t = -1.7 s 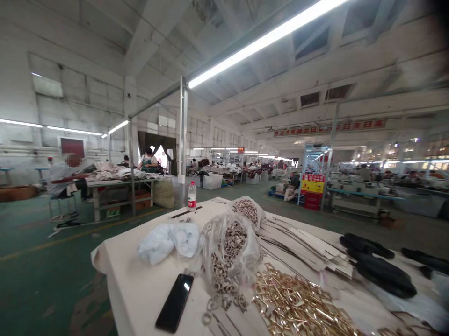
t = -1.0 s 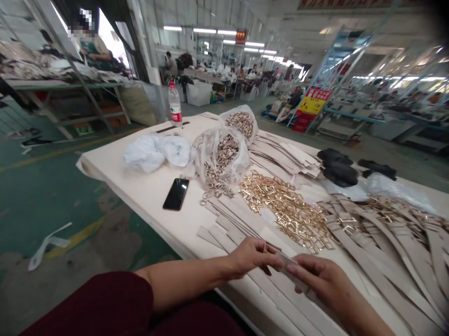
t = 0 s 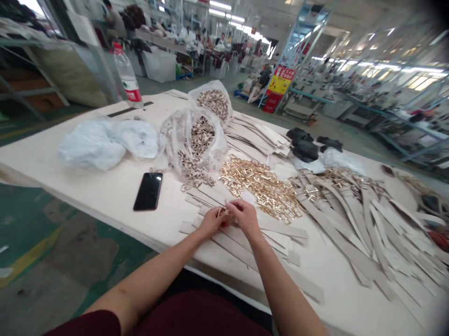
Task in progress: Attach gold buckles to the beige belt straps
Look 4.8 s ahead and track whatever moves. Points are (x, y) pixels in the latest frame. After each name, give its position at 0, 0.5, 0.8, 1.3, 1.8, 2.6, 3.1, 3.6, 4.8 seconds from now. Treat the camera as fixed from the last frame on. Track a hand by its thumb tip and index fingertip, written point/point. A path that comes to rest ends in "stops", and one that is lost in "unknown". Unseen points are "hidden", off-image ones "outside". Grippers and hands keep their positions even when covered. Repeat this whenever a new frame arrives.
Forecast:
beige belt strap: (267, 225) (272, 225) (273, 228) (284, 243) (284, 243) (296, 242) (293, 296) (271, 328) (256, 314)
gold buckle: (221, 213) (230, 219) (232, 222) (234, 224) (234, 226) (239, 226) (260, 265) (251, 297) (246, 296)
left hand: (231, 215)/(229, 215) (235, 220)/(234, 214) (236, 222)/(236, 217) (239, 230)/(240, 226) (241, 231)/(241, 228) (248, 227)/(245, 223) (276, 275)/(267, 265) (263, 308)/(255, 300) (256, 307)/(250, 298)
right hand: (223, 205)/(222, 207) (244, 223)/(241, 224) (245, 223)/(242, 224) (241, 230)/(244, 233) (240, 230)/(237, 219) (252, 235)/(255, 224) (292, 315)/(288, 303) outside/(263, 325) (257, 318)/(259, 326)

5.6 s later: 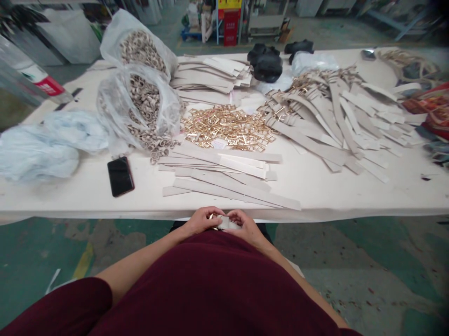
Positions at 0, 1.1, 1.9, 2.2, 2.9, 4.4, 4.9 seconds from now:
beige belt strap: (229, 225) (229, 230) (238, 235) (245, 239) (277, 251) (287, 255) (292, 260)
gold buckle: (214, 217) (219, 223) (226, 226) (225, 224) (225, 221) (235, 224) (234, 220)
left hand: (223, 221)/(225, 217) (228, 230)/(227, 225) (228, 228)/(229, 228) (228, 227)/(229, 226) (230, 225)/(230, 224) (239, 231)/(238, 228) (240, 225)/(238, 223)
right hand: (225, 231)/(228, 220) (229, 231)/(231, 227) (237, 231)/(237, 230) (240, 231)/(239, 231) (234, 235)/(234, 225) (244, 232)/(245, 234) (246, 229)/(242, 230)

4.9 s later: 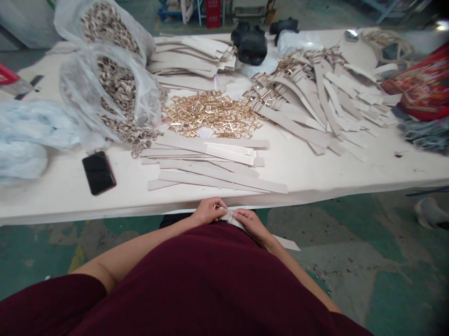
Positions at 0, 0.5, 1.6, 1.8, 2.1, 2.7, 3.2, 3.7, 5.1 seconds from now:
beige belt strap: (276, 240) (273, 243) (247, 150) (236, 152) (237, 150) (234, 152) (238, 153) (233, 153) (241, 208)
gold buckle: (220, 208) (218, 209) (186, 157) (185, 156) (181, 155) (186, 156) (188, 156) (192, 147) (199, 178)
left hand: (226, 212)/(225, 211) (223, 213)/(224, 211) (194, 157)/(195, 155) (193, 156)/(192, 155) (192, 157)/(190, 155) (193, 158)/(194, 155) (197, 159)/(196, 156) (203, 151)/(202, 149) (206, 185)/(207, 181)
right hand: (232, 215)/(229, 217) (228, 216)/(232, 213) (212, 157)/(210, 150) (196, 165)/(191, 153) (203, 158)/(204, 160) (198, 161)/(203, 163) (202, 160)/(203, 157) (231, 161)/(241, 158) (218, 192)/(213, 191)

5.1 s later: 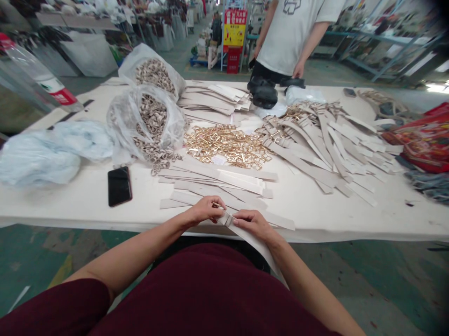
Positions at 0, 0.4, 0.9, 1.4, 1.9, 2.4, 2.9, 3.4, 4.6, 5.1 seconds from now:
beige belt strap: (255, 244) (251, 246) (246, 248) (234, 244) (226, 244) (224, 249) (231, 256) (238, 256) (245, 255) (246, 256)
gold buckle: (217, 207) (215, 209) (219, 213) (216, 215) (214, 226) (211, 230) (214, 234) (218, 229) (220, 237) hidden
left hand: (224, 215)/(225, 211) (220, 217)/(221, 213) (221, 218)/(223, 217) (218, 220)/(219, 219) (216, 227)/(217, 226) (214, 233)/(215, 232) (221, 240)/(219, 237) (222, 242)/(226, 229) (225, 247)/(233, 236) (227, 249)/(235, 239)
right hand: (235, 223)/(229, 221) (232, 226)/(226, 223) (229, 225)/(227, 225) (224, 225)/(222, 227) (221, 233)/(220, 233) (219, 239)/(217, 236) (224, 242)/(221, 244) (228, 236)/(228, 241) (233, 238)/(232, 244) (232, 242)/(233, 247)

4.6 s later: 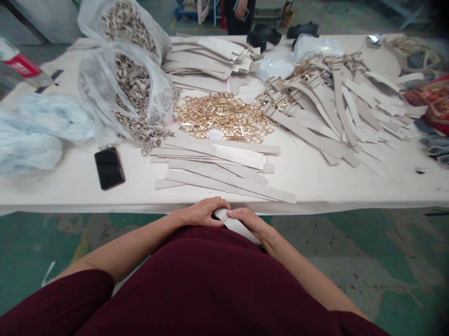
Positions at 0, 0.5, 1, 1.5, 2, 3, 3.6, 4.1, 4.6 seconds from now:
beige belt strap: (242, 230) (244, 231) (242, 232) (237, 231) (236, 215) (240, 217) (241, 212) (254, 228) (251, 228)
gold buckle: (216, 214) hidden hidden hidden (221, 206) (223, 209) (225, 208) hidden hidden
left hand: (221, 223)/(230, 212) (223, 225)/(232, 214) (225, 215)/(234, 210) (223, 217)/(231, 214) (220, 209)/(220, 205) (228, 216)/(229, 213) (232, 215)/(235, 207) (233, 220)/(240, 206) (227, 221)/(235, 207)
right hand: (229, 214)/(229, 220) (229, 218)/(231, 223) (225, 218)/(227, 220) (224, 224)/(227, 224) (233, 220)/(236, 223) (237, 219)/(240, 222) (240, 216)/(241, 219) (237, 216)/(241, 218) (234, 215)/(240, 218)

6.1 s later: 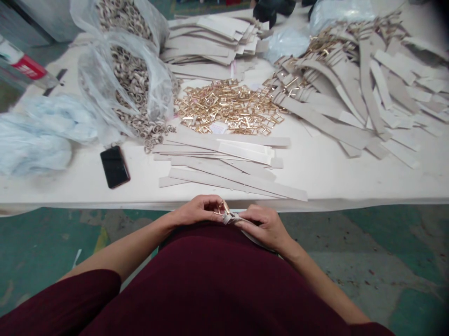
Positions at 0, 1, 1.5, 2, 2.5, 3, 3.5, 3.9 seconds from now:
beige belt strap: (247, 228) (249, 233) (238, 221) (232, 229) (248, 228) (304, 146) outside (365, 40)
gold buckle: (223, 209) (224, 213) (225, 215) (218, 225) hidden hidden hidden (309, 63)
left hand: (223, 220)/(227, 212) (228, 232)/(237, 213) (229, 223)/(234, 215) (227, 231)/(225, 229) (228, 229)/(236, 208) unknown
right hand: (239, 223)/(234, 219) (232, 219)/(236, 222) (242, 225)/(239, 223) (236, 231)/(236, 233) (232, 215)/(235, 224) (242, 205)/(251, 217) outside (223, 145)/(222, 139)

